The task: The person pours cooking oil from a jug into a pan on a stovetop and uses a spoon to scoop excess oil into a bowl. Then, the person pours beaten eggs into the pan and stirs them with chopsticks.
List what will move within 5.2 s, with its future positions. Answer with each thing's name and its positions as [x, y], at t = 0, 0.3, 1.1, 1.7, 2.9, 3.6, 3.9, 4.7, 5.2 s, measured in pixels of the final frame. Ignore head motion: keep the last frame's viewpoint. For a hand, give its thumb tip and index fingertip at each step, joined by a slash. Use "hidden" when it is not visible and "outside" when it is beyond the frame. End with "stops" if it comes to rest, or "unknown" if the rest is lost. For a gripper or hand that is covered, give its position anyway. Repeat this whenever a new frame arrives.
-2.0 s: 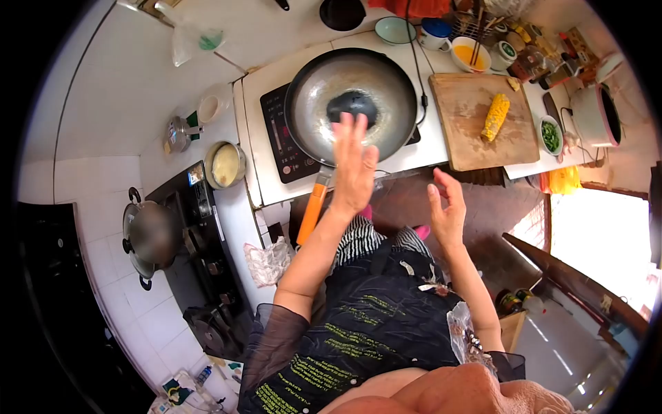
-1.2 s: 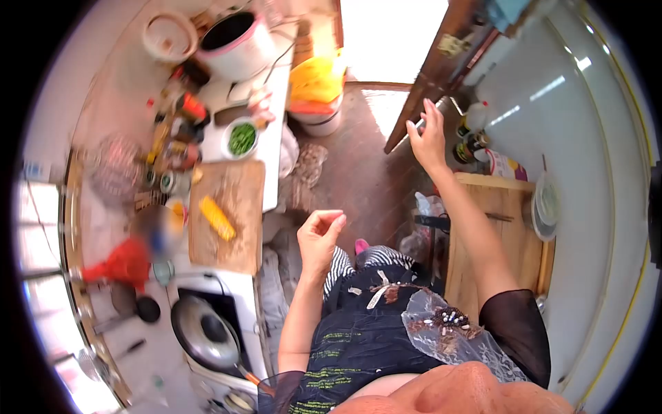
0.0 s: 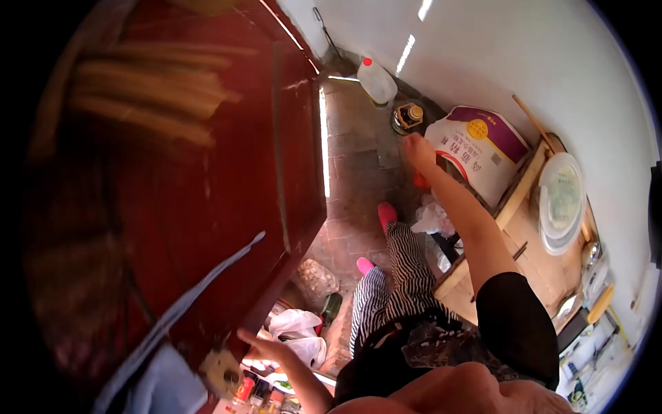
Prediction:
large clear cooking oil jug with yellow handle: [408, 118] [408, 118] [413, 128] [408, 126] [393, 158] [370, 263] [376, 303] [402, 362] [419, 396]
round yellow jug cap: [416, 112] [414, 107] [415, 109] [413, 105] [391, 139] outside outside outside outside
dark red wooden door: [197, 181] [227, 155] [238, 157] [200, 193] [200, 193] [218, 239] [244, 121] stops
left hand: [238, 330]/[233, 332] [228, 335]/[223, 337] [255, 310]/[262, 312] [408, 142]/[404, 140] [349, 174]/[359, 174] [299, 336]/[332, 321] [331, 392]/[351, 375] outside unknown
right hand: [406, 139]/[409, 140] [412, 108]/[426, 110] [413, 112]/[422, 107] [413, 111]/[418, 102] [388, 158]/[389, 143] outside outside outside outside

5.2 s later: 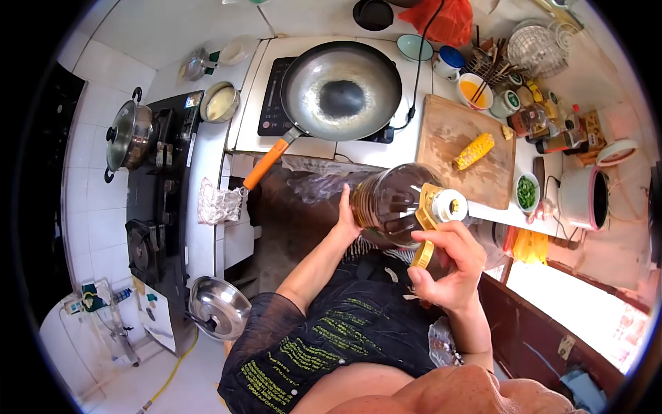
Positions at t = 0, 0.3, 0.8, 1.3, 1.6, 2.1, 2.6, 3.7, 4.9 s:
large clear cooking oil jug with yellow handle: [399, 204] [393, 191] [395, 182] [413, 157] [429, 141] [440, 129] [443, 126] [422, 139] [415, 145]
round yellow jug cap: [422, 256] [424, 218] [417, 220] [406, 188] [424, 160] [436, 146] [441, 138] [413, 158] [405, 165]
right hand: [408, 270]/[421, 235] [412, 234]/[418, 203] [407, 238]/[417, 201] [398, 202]/[414, 173] [417, 173]/[435, 151] [428, 160]/[446, 139] [434, 150]/[453, 136] [408, 169]/[421, 147] [399, 176]/[413, 150]

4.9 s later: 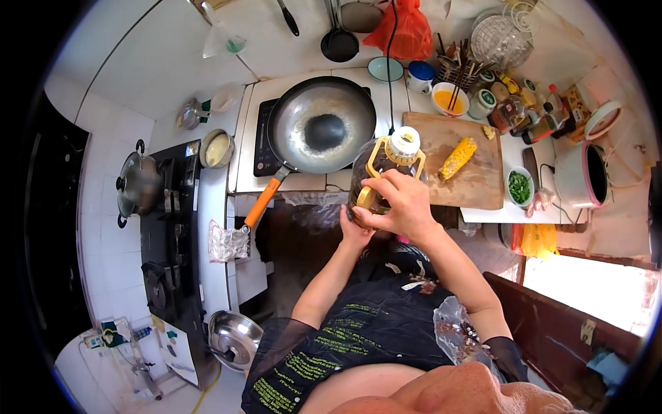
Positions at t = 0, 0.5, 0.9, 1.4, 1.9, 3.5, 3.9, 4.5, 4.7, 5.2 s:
large clear cooking oil jug with yellow handle: [386, 174] [387, 175] [387, 175] [388, 176] [387, 177] [395, 167] stops
round yellow jug cap: [365, 199] [365, 201] [365, 200] [366, 201] [366, 202] [375, 186] [375, 186] [376, 186] [376, 187] [371, 190]
left hand: [343, 202]/[367, 193] [348, 201]/[365, 192] [347, 201]/[366, 193] [349, 202]/[364, 192] [342, 204]/[368, 196] [353, 191]/[372, 180] [356, 186]/[373, 174] [355, 189]/[370, 178] [354, 189]/[370, 177] [347, 195]/[367, 183]
right hand: [362, 209]/[370, 184] [362, 212]/[370, 186] [362, 210]/[370, 185] [363, 212]/[371, 187] [364, 213]/[372, 189] [371, 198]/[380, 173] unknown

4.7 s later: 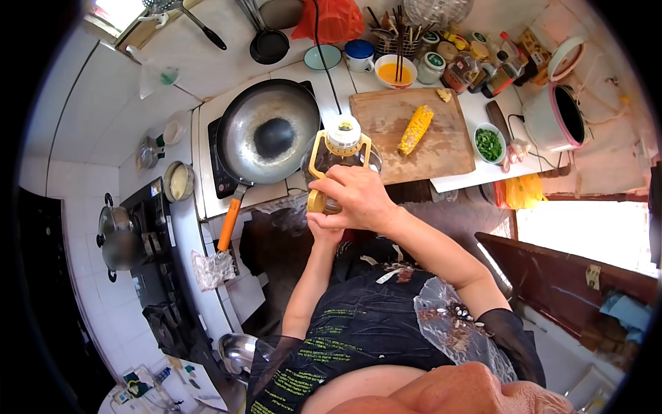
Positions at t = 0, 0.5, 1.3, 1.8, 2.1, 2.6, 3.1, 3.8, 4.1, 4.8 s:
large clear cooking oil jug with yellow handle: [341, 167] [339, 169] [320, 202] [302, 219] [274, 235] [254, 252] [259, 247] [256, 235] stops
round yellow jug cap: [317, 201] [313, 205] [297, 238] [273, 248] [232, 258] [218, 263] [219, 237] [220, 209] [220, 206] [221, 203]
left hand: [307, 199]/[322, 182] [303, 206]/[321, 188] [297, 233]/[318, 213] [276, 263]/[302, 243] [255, 289]/[278, 271] [242, 302]/[269, 288] [238, 303]/[269, 292] [226, 301]/[263, 294] [225, 303]/[263, 296] [221, 304]/[260, 297]
right hand: [316, 214]/[318, 186] [315, 217]/[315, 192] [301, 247]/[293, 219] [276, 261]/[264, 226] [237, 271]/[227, 238] [221, 274]/[217, 245] [220, 249]/[222, 222] [217, 220]/[226, 199] [215, 216]/[229, 198] [216, 212]/[229, 194]

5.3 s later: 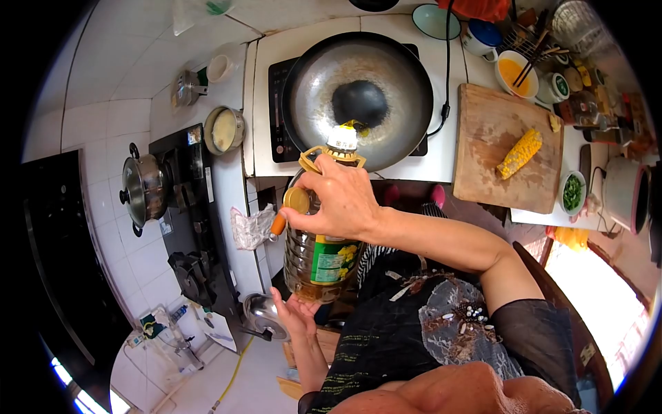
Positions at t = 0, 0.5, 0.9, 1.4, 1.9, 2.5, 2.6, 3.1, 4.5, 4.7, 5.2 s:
large clear cooking oil jug with yellow handle: [325, 229] [325, 229] [327, 229] [318, 229] [319, 230] [320, 226] [323, 224] [382, 192] [541, 339] [534, 336] [517, 335]
round yellow jug cap: [296, 201] [297, 200] [300, 200] [289, 201] [290, 202] [273, 222] [271, 225] [326, 272] [552, 351] [543, 348] [525, 342]
dark red wooden door: [564, 321] [564, 321] [564, 321] [564, 321] [564, 321] [564, 321] [564, 321] [564, 321] [618, 308] [617, 242] [617, 242]
left hand: [270, 290]/[307, 280] [270, 290]/[307, 279] [272, 291]/[310, 280] [265, 288]/[303, 278] [266, 289]/[305, 280] [272, 279]/[310, 268] [277, 273]/[313, 262] [338, 201]/[364, 188] [561, 277]/[557, 270] [559, 278]/[557, 276] [552, 290]/[551, 283]
right hand: [290, 214]/[308, 188] [292, 212]/[308, 187] [294, 213]/[310, 188] [283, 212]/[299, 187] [282, 214]/[299, 189] [268, 233]/[284, 208] [266, 238]/[282, 212] [340, 299]/[355, 264] [550, 346]/[546, 341] [541, 343]/[536, 339] [525, 338]/[520, 335]

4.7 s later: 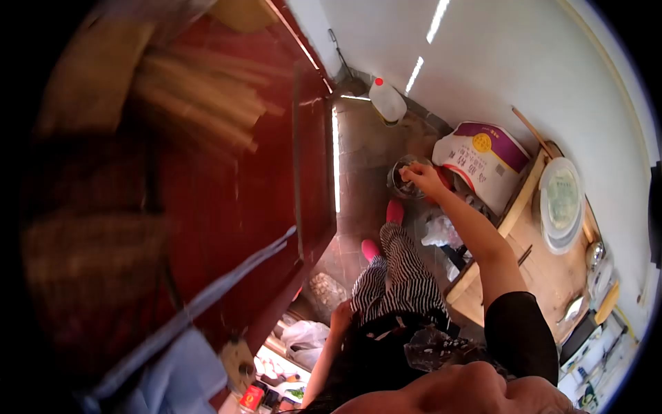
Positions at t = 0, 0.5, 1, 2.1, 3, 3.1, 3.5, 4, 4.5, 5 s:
large clear cooking oil jug with yellow handle: [408, 177] [420, 131] [422, 129] [431, 124] [431, 124] [431, 124] [431, 124] [431, 124] hidden hidden
round yellow jug cap: [405, 173] [417, 128] [434, 121] [431, 129] [452, 119] [452, 119] [452, 119] hidden hidden hidden
left hand: [353, 308]/[352, 299] [364, 279]/[360, 274] [371, 269]/[370, 267] [373, 269]/[372, 267] [391, 254]/[393, 257] [396, 254]/[399, 257] [472, 314]/[479, 309] [506, 355]/[514, 334] [536, 353]/[532, 351] [570, 335]/[564, 334]
right hand: [403, 173]/[408, 177] [412, 131]/[418, 135] [430, 125]/[436, 116] [434, 129]/[444, 129] [406, 185]/[411, 194] [423, 223]/[425, 229] [478, 290]/[476, 289] [516, 339]/[526, 330] [526, 359]/[522, 360] [604, 308]/[601, 302]

